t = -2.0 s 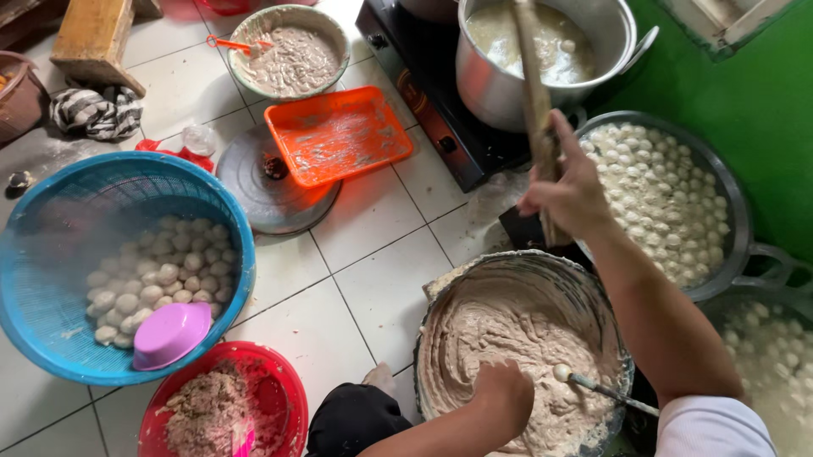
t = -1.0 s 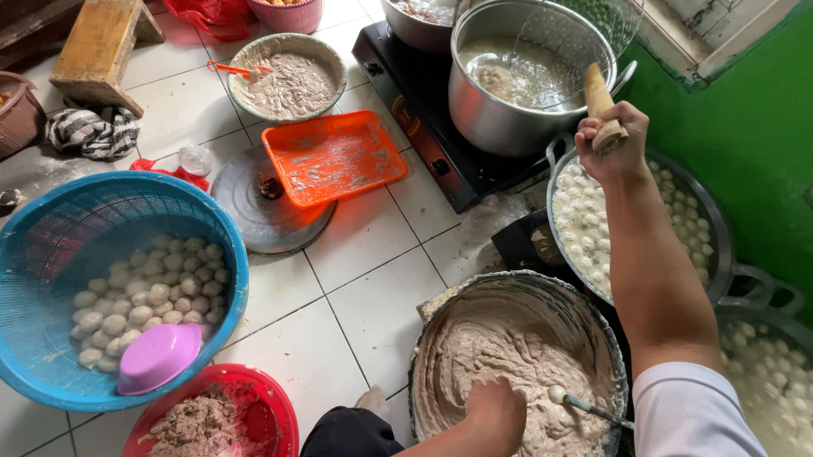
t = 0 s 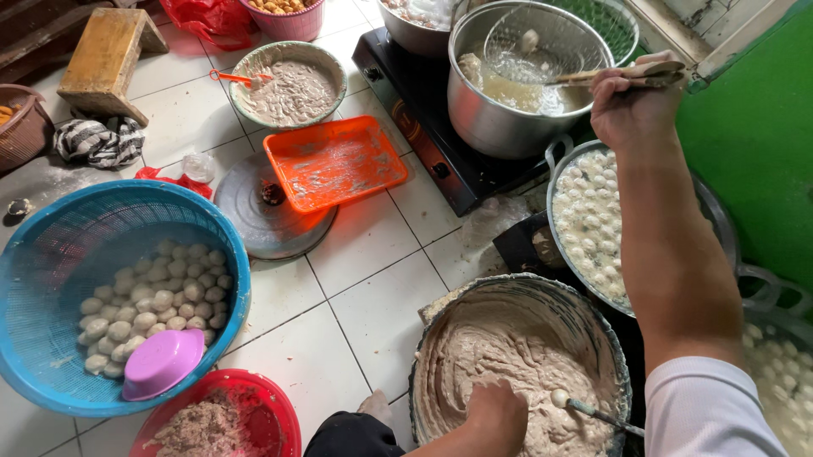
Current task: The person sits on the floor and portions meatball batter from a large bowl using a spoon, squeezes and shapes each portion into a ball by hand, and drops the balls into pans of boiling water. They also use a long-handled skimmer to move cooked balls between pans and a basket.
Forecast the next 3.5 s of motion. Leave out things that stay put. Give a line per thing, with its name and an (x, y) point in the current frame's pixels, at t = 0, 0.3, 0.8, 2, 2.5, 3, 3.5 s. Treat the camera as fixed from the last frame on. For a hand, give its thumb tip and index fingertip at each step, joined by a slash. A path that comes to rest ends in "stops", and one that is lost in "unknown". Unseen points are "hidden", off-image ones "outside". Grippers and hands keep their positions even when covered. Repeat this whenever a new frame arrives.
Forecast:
wire skimmer with bamboo handle: (572, 77) (563, 64) (302, 178) outside outside outside outside
left hand: (515, 424)/(512, 405) (515, 430)/(514, 411) (521, 433)/(522, 412) (478, 417)/(469, 392) (462, 408)/(448, 381) (507, 425)/(497, 394) (495, 414)/(484, 387)
right hand: (653, 28)/(639, 48) (627, 76)/(592, 90) (430, 262)/(390, 260) outside outside outside (753, 437)/(793, 367)

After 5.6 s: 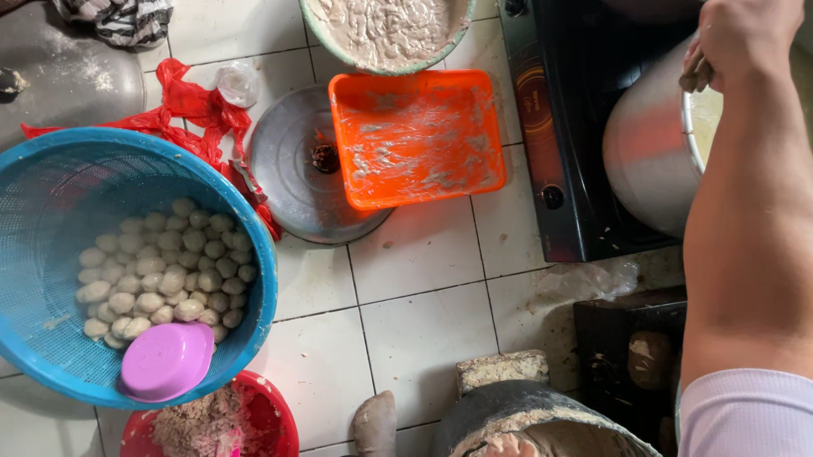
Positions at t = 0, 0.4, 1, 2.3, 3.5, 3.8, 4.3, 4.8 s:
wire skimmer with bamboo handle: (696, 66) (756, 58) outside outside outside outside outside outside
right hand: (705, 14)/(707, 15) (729, 29)/(740, 29) outside outside outside outside outside outside

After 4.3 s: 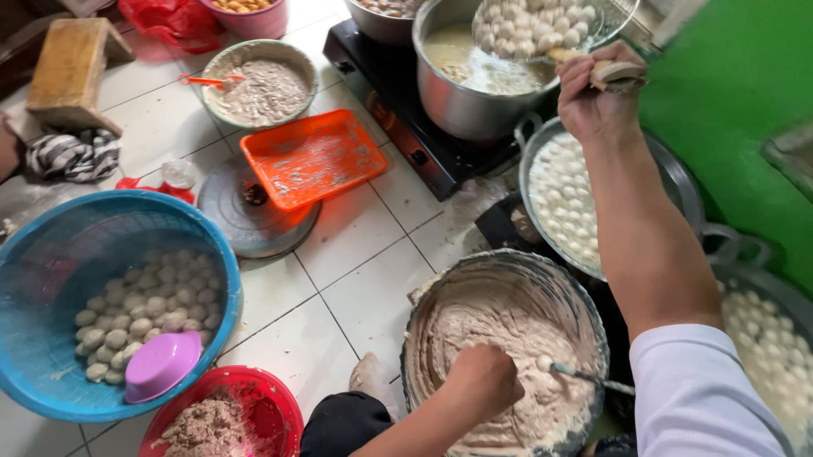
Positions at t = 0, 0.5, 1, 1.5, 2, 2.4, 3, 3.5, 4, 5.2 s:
wire skimmer with bamboo handle: (572, 53) (526, 77) (665, 147) (731, 229) (674, 263) (631, 263) (635, 239) (638, 123) (530, 68) (718, 241)
left hand: (512, 387)/(496, 388) (510, 400)/(494, 401) (499, 399)/(486, 395) (489, 388)/(476, 386) (486, 391)/(473, 391) (486, 394)/(475, 394) (492, 394)/(480, 394) (510, 402)/(498, 398) (507, 408)/(496, 400) (499, 383)/(495, 372)
right hand: (596, 26)/(572, 41) (513, 105)/(518, 96) (649, 208)/(674, 141) (677, 302)/(706, 261) (650, 298)/(638, 295) (613, 278)/(598, 285) (637, 274)/(623, 276) (636, 163)/(627, 167) (505, 109)/(510, 109) (682, 297)/(721, 260)

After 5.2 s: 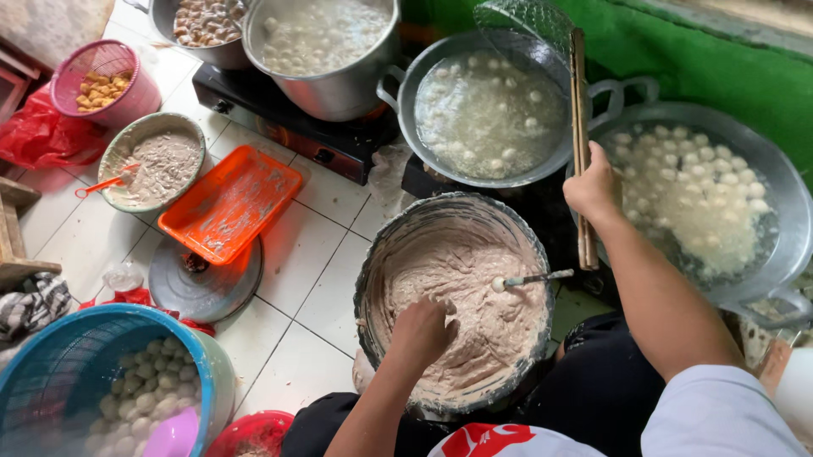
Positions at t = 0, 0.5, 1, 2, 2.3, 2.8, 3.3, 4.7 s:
wire skimmer with bamboo handle: (575, 102) (520, 162) (507, 140) (483, 106) (450, 36) (371, 70) outside outside
left hand: (456, 323)/(453, 314) (462, 336)/(459, 324) (457, 328)/(452, 321) (468, 331)/(458, 329) (474, 330)/(467, 327) (462, 334)/(455, 328) (451, 336)/(447, 327) (439, 348)/(441, 338)
right hand: (571, 167)/(588, 116) (508, 197)/(505, 201) (513, 122)/(499, 136) (501, 129)/(486, 136) (443, 74)/(441, 68) (352, 93)/(346, 20) (776, 298)/outside outside

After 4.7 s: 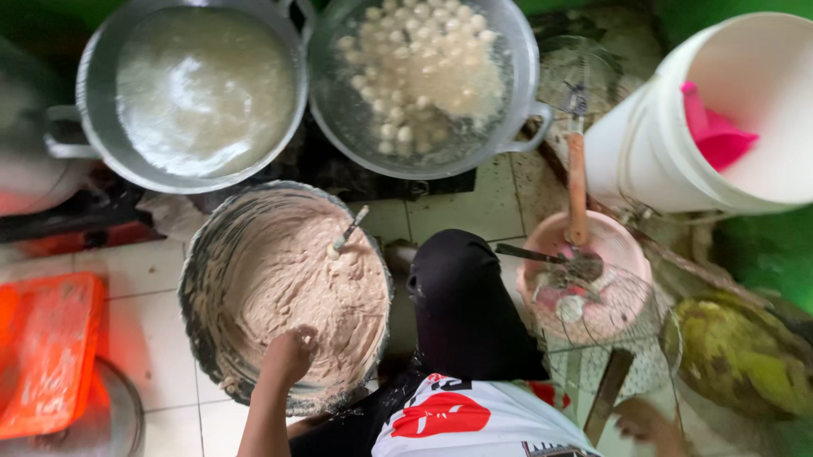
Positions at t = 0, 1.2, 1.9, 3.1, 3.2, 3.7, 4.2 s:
pink plastic water dipper: (714, 133) hidden (716, 150) outside outside (249, 16) outside
left hand: (322, 338)/(321, 327) (297, 340)/(292, 334) (336, 346)/(282, 336) (316, 354)/(297, 361) (311, 347)/(292, 357) (311, 352)/(290, 370) (308, 349)/(288, 383)
right hand: (594, 400)/(594, 409) (618, 119)/(626, 120) (658, 129)/(661, 135) (537, 29)/(538, 24) (475, 23)/(474, 17) (312, 72)/(307, 53) (459, 82)/(459, 54)

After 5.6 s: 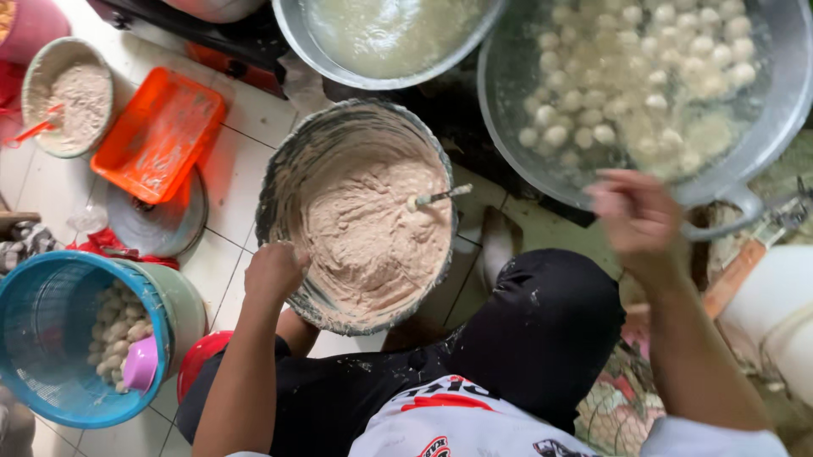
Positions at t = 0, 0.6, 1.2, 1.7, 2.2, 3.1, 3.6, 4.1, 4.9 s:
small metal spoon: (438, 197) (417, 200) (445, 170) (538, 166) outside hidden hidden (576, 161) (508, 201)
large dark bowl of batter: (356, 217) (354, 221) (366, 220) (391, 223) stops
left hand: (313, 253)/(296, 252) (274, 245)/(266, 250) (289, 248)/(281, 252) (314, 255)/(291, 264) (381, 230)/(376, 219) (374, 229)/(366, 230) (365, 154)/(353, 173) (475, 184)/(442, 164) (506, 193)/(496, 194)
right hand: (614, 203)/(613, 188) (433, 205)/(433, 197) (450, 215)/(463, 201) (539, 207)/(547, 197) outside (812, 271)/outside outside (585, 174)/(589, 157) (526, 210)/(514, 195)

